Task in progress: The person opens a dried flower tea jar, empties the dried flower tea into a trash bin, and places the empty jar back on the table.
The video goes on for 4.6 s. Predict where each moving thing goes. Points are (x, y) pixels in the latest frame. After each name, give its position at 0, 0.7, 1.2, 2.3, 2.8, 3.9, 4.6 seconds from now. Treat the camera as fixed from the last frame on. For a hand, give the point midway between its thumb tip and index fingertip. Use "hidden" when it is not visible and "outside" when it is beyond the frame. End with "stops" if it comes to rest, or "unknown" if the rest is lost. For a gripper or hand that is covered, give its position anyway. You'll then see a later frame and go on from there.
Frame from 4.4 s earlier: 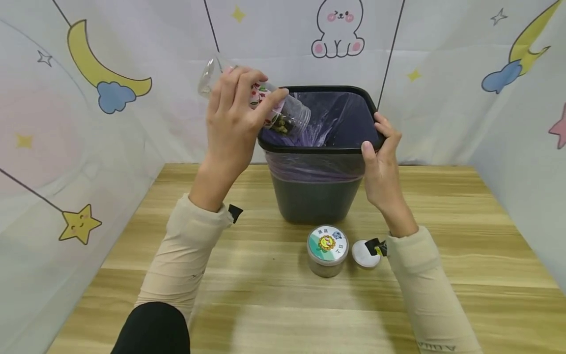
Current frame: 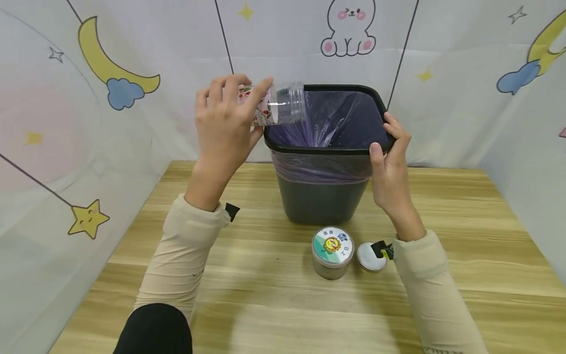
tall clear jar with floral label: (254, 105) (240, 114) (239, 119) (239, 159) (240, 193) (248, 225) (251, 230)
left hand: (259, 101) (241, 114) (237, 122) (238, 165) (241, 194) (248, 224) (250, 229)
right hand: (372, 135) (371, 134) (376, 137) (379, 182) (367, 205) (343, 245) (341, 245)

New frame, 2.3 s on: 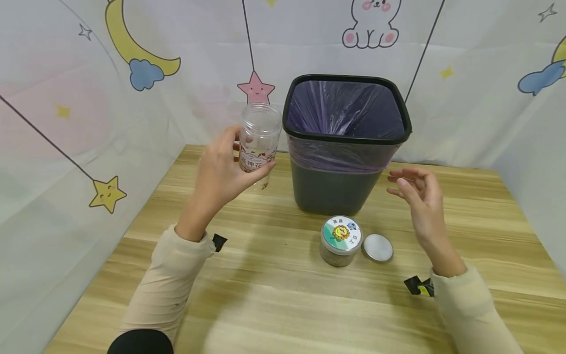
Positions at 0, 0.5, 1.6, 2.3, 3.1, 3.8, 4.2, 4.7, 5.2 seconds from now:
tall clear jar with floral label: (258, 146) (257, 178) (262, 211) stops
left hand: (257, 151) (257, 180) (261, 209) (263, 214) (268, 257) (310, 244) (322, 236) (328, 238) (332, 239)
right hand: (394, 175) (380, 197) (352, 235) (351, 235) (354, 233) (355, 233) (349, 233) (337, 231) (331, 233)

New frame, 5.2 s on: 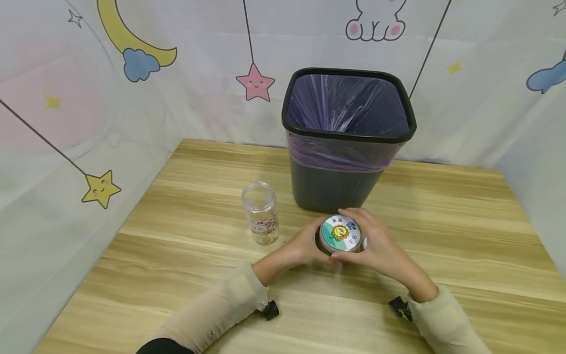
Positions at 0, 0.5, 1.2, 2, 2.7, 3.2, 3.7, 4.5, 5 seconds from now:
short wide clear jar: (339, 244) (339, 244) (340, 241) (338, 237) (337, 238) (338, 242) (330, 230) (329, 236) (328, 237)

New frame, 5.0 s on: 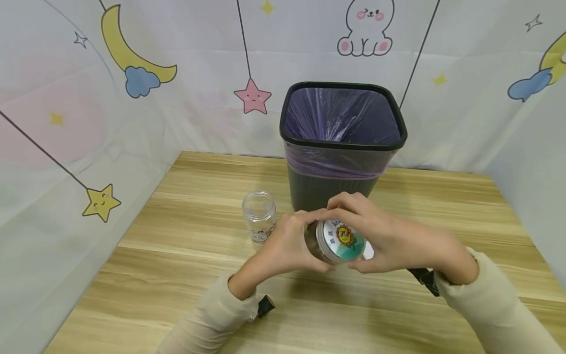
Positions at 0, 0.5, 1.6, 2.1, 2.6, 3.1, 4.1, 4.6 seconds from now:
round lid with sunflower label: (344, 237) (343, 231) (347, 235) (347, 233) (345, 235) (344, 233) (357, 232) (366, 226)
left hand: (327, 239) (327, 234) (329, 238) (330, 238) (330, 241) (330, 240) (330, 244) (314, 241)
right hand: (326, 243) (324, 229) (326, 239) (331, 235) (335, 237) (326, 234) (341, 236) (349, 228)

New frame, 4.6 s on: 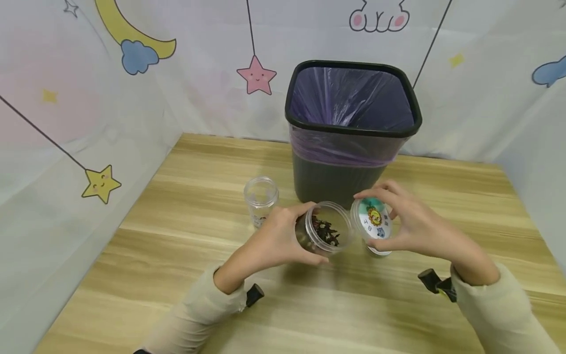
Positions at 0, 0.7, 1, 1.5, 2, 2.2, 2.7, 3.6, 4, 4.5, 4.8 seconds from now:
short wide clear jar: (323, 229) (312, 229) (314, 225) (318, 224) (315, 202) (301, 181) (274, 121) (272, 75) (284, 70) (295, 72) (301, 73)
round lid with sunflower label: (373, 219) (347, 234) (344, 242) (346, 244) (344, 238) stops
left hand: (317, 232) (310, 232) (311, 228) (317, 228) (316, 210) (302, 188) (275, 131) (271, 82) (279, 77) (290, 75) (297, 72)
right hand: (354, 220) (330, 235) (327, 240) (328, 239) (335, 227) (354, 213) (416, 127) (405, 99) (407, 100) (409, 111) (410, 113)

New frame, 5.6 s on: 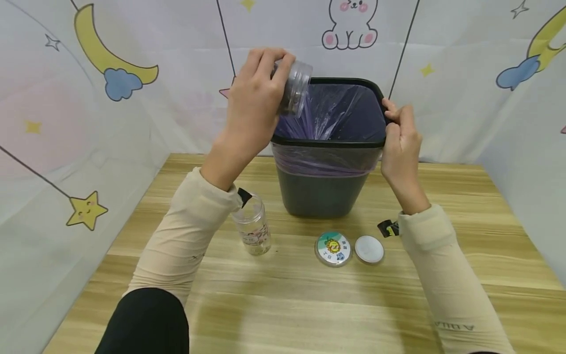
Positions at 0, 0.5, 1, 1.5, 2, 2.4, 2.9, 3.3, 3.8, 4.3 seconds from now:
left hand: (275, 77) (275, 66) (275, 64) (280, 61) (277, 62) (280, 64) (282, 65) (283, 63) stops

